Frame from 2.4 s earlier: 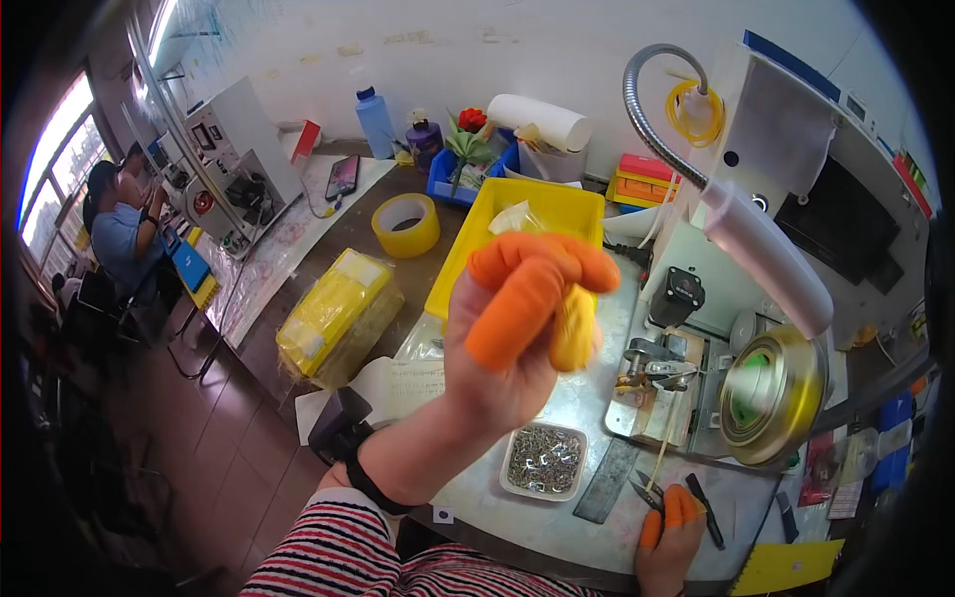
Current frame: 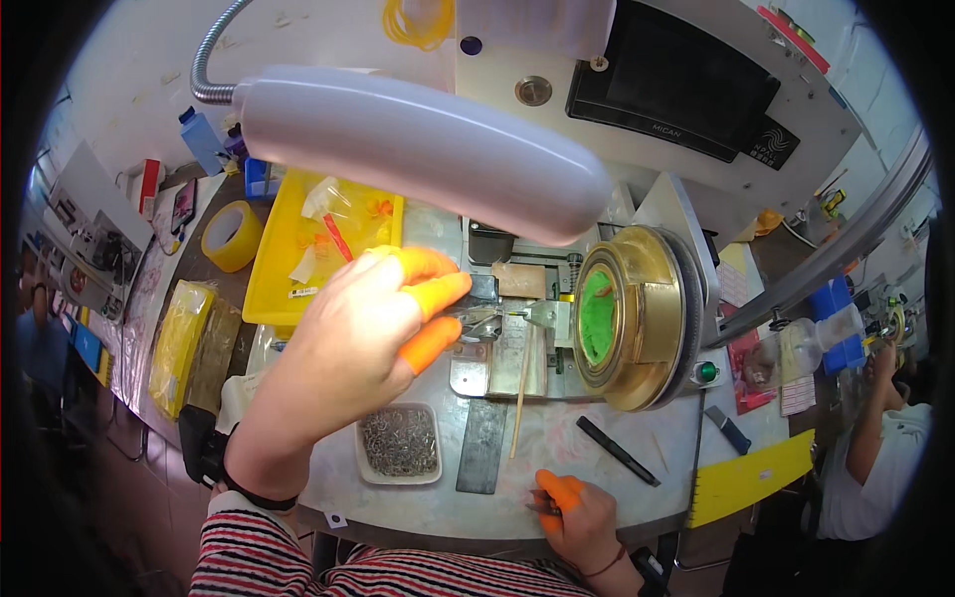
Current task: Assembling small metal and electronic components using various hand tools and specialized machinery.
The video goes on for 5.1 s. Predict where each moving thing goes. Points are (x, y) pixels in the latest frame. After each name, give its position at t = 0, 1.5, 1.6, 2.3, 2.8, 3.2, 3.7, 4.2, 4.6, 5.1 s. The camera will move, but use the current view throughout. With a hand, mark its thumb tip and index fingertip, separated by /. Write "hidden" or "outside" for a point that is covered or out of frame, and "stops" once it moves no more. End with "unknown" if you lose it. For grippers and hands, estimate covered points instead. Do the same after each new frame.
dark metal thread snips: (543, 503) (520, 387) (519, 388) (558, 510) (579, 508) (577, 504) (594, 494) stops
left hand: (435, 325)/(449, 280) (462, 334)/(474, 333) (463, 348)/(472, 344) (328, 187)/(337, 153) (165, 266)/(146, 222) (151, 350)/(143, 338) unknown
right hand: (541, 503)/(542, 478) (549, 344)/(478, 372) (549, 343)/(479, 371) (544, 518)/(554, 495) (559, 515)/(569, 487) (566, 507)/(572, 484) (568, 492)/(589, 469) (568, 491)/(584, 473) stops

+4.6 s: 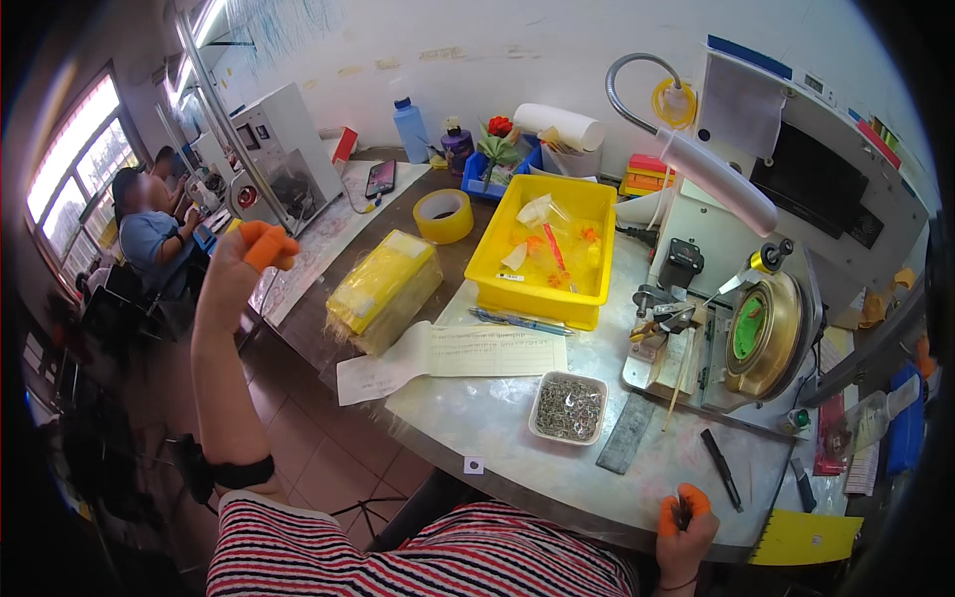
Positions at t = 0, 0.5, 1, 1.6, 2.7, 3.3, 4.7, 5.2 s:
used strip of clear yellowish tape: (379, 282) (379, 282) (379, 282) (379, 282) (379, 282) (379, 282) (388, 286) (312, 391)
left hand: (283, 238)/(288, 233) (263, 228)/(268, 217) (348, 224)/(367, 210) (414, 234)/(396, 226) (432, 236)/(427, 230) (419, 237)/(407, 212) (407, 234)/(411, 241) (277, 417)/(271, 422)
right hand: (668, 503)/(683, 493) (672, 501)/(685, 492) (666, 504)/(680, 495) (672, 503)/(685, 493) (676, 503)/(688, 496) (675, 495)/(690, 488) (674, 498)/(687, 491) (668, 516)/(724, 457)

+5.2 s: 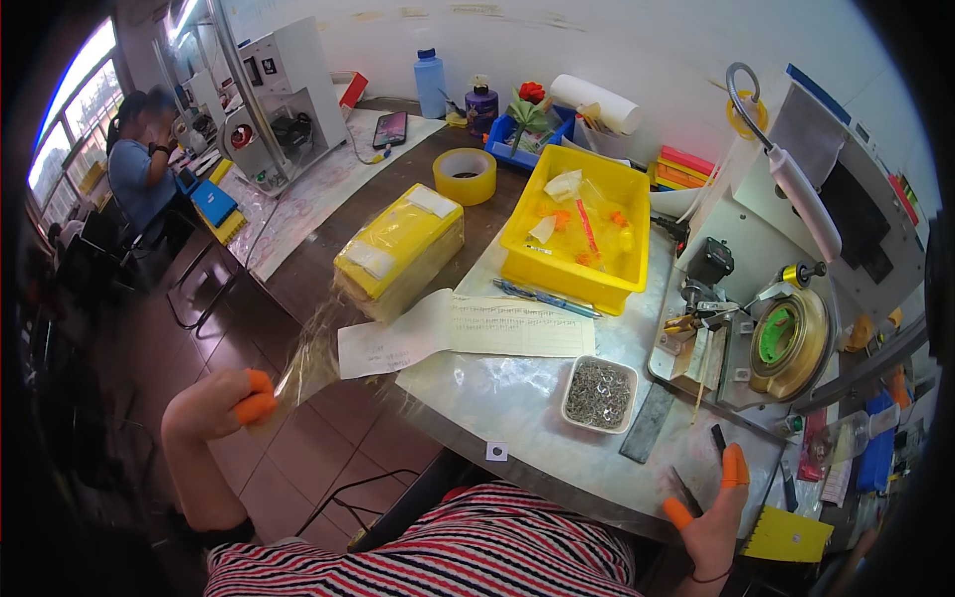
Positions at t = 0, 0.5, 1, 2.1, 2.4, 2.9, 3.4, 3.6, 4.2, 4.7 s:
used strip of clear yellowish tape: (307, 366) (568, 500) (672, 459) (676, 463) (671, 458) (633, 506) (656, 458) (655, 506) (576, 49) (627, 139)
left hand: (268, 398)/(260, 403) (527, 563)/(535, 544) (624, 518)/(650, 504) (644, 468)/(684, 459) (647, 461)/(661, 453) (625, 507)/(654, 492) (616, 470)/(634, 471) (618, 508)/(651, 508) (524, 124)/(520, 103) (605, 120)/(593, 100)
right hand: (674, 505)/(731, 452) (510, 573)/(595, 454) (727, 481)/(672, 413) (669, 482)/(676, 449) (657, 488)/(678, 440) (650, 491)/(660, 479) (628, 526)/(647, 509) (641, 516)/(672, 487) (657, 495)/(679, 475) (652, 493)/(666, 474)

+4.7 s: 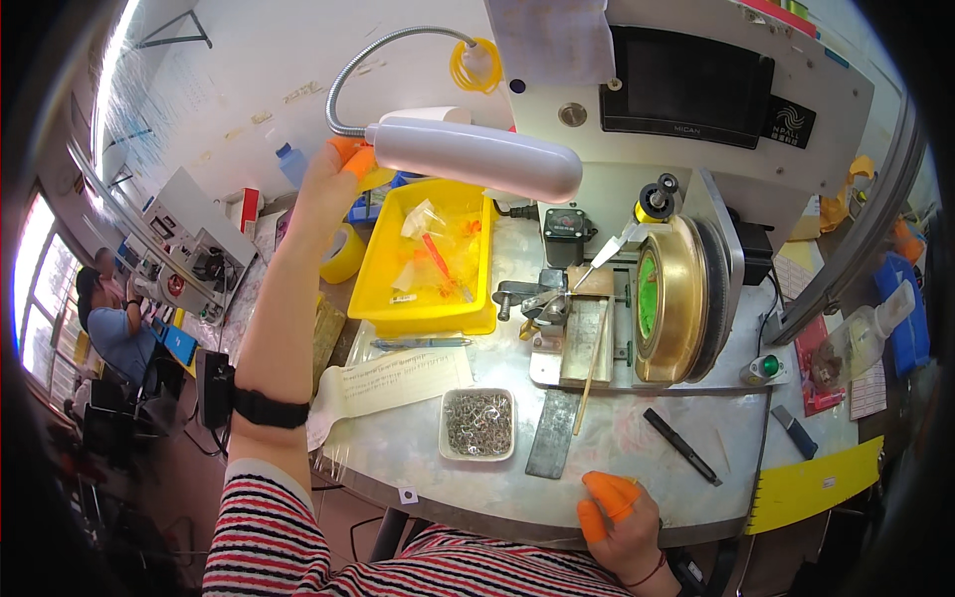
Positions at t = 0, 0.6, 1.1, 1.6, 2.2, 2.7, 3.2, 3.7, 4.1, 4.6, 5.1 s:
roll of yellowish packing tape: (342, 255) (342, 255) (342, 255) (342, 255) (342, 255) (342, 255) (342, 255) (342, 255) (335, 256) (315, 216) (156, 394)
used strip of clear yellowish tape: (375, 178) (434, 217) (391, 223) (392, 193) hidden hidden hidden hidden hidden hidden hidden
left hand: (381, 158)/(377, 141) (396, 176)/(404, 171) (334, 164)/(350, 153) (355, 154)/(369, 122) (332, 135)/(333, 120) (249, 229)/(263, 184) (267, 144)/(292, 106) (209, 116)/(222, 80) (331, 260)/(316, 233) (321, 245)/(311, 226) (203, 411)/(162, 364)

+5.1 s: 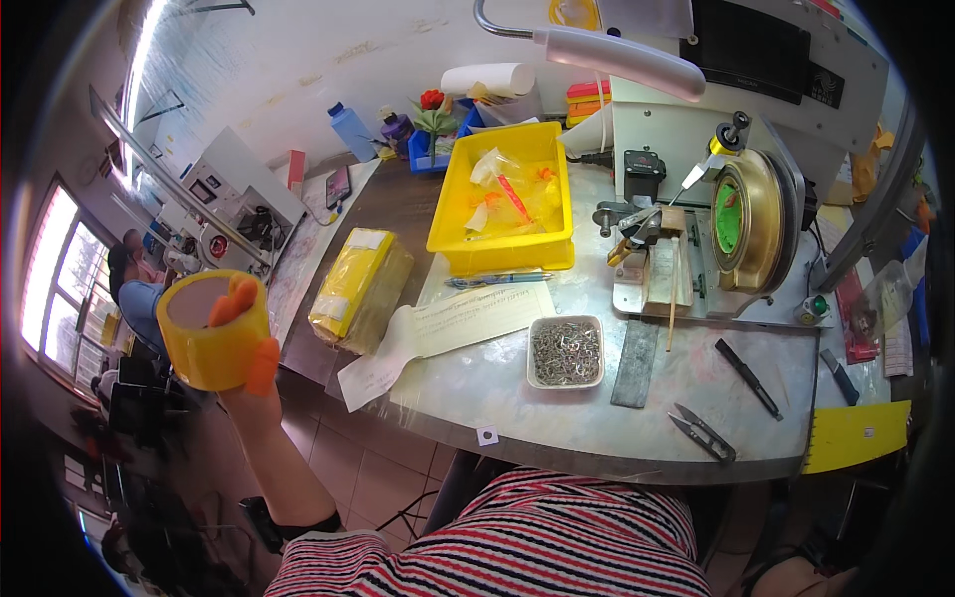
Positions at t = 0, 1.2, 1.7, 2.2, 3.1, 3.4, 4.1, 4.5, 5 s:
roll of yellowish packing tape: (215, 328) (568, 409) (534, 393) (555, 410) (509, 422) (475, 424) (291, 416) (324, 395) (348, 395)
fresh strip of clear tape: hidden hidden hidden hidden hidden hidden (306, 297) (348, 288) (360, 286)
left hand: (268, 348)/(223, 298) (551, 490)/(573, 446) (485, 463)/(513, 386) (537, 505)/(552, 474) (520, 499)/(513, 469) (483, 502)/(486, 465) (279, 466)/(268, 429) (312, 447)/(306, 406) (301, 431)/(332, 400)

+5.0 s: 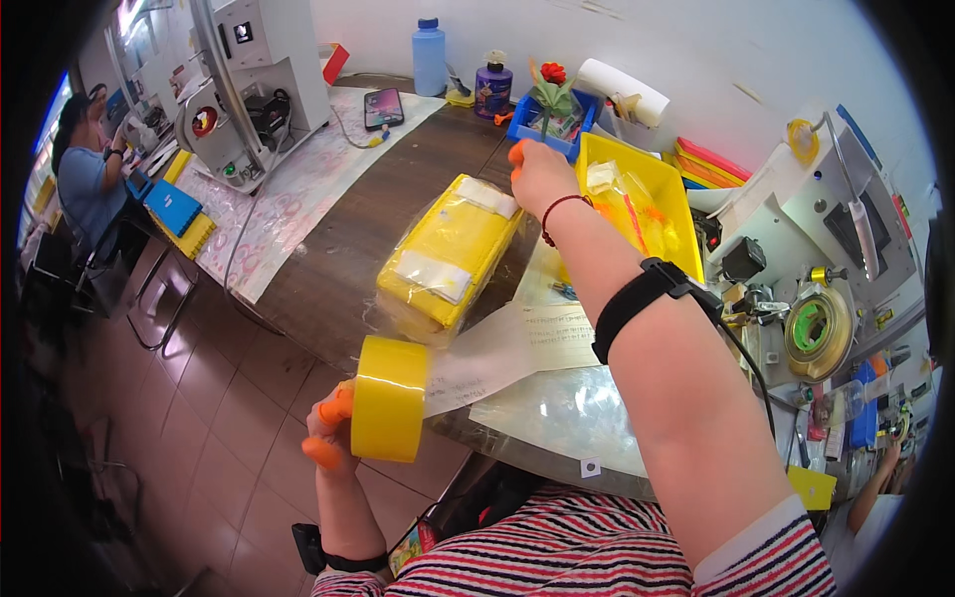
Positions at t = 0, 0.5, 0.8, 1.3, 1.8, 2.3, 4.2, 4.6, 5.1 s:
roll of yellowish packing tape: (389, 398) (344, 381) (335, 382) (358, 402) (367, 404) (364, 406) (670, 508) (662, 507) (656, 507)
dark metal thread snips: (724, 472) (724, 472) (724, 472) (721, 465) (464, 350) (417, 336) (784, 433) stops
left hand: (317, 448)/(362, 401) (351, 363)/(319, 300) (353, 354)/(326, 293) (345, 356)/(360, 332) (372, 367)/(387, 337) (375, 364)/(381, 336) (656, 505)/(678, 436) (649, 499)/(674, 435) (637, 473)/(676, 456)
right hand: (514, 169)/(515, 159) (743, 421)/(761, 397) (737, 470)/(753, 446) (716, 469)/(719, 456) (474, 348)/(486, 373) (433, 337)/(454, 359) (692, 477)/(695, 461) (683, 483)/(682, 467) (745, 512)/(752, 467)

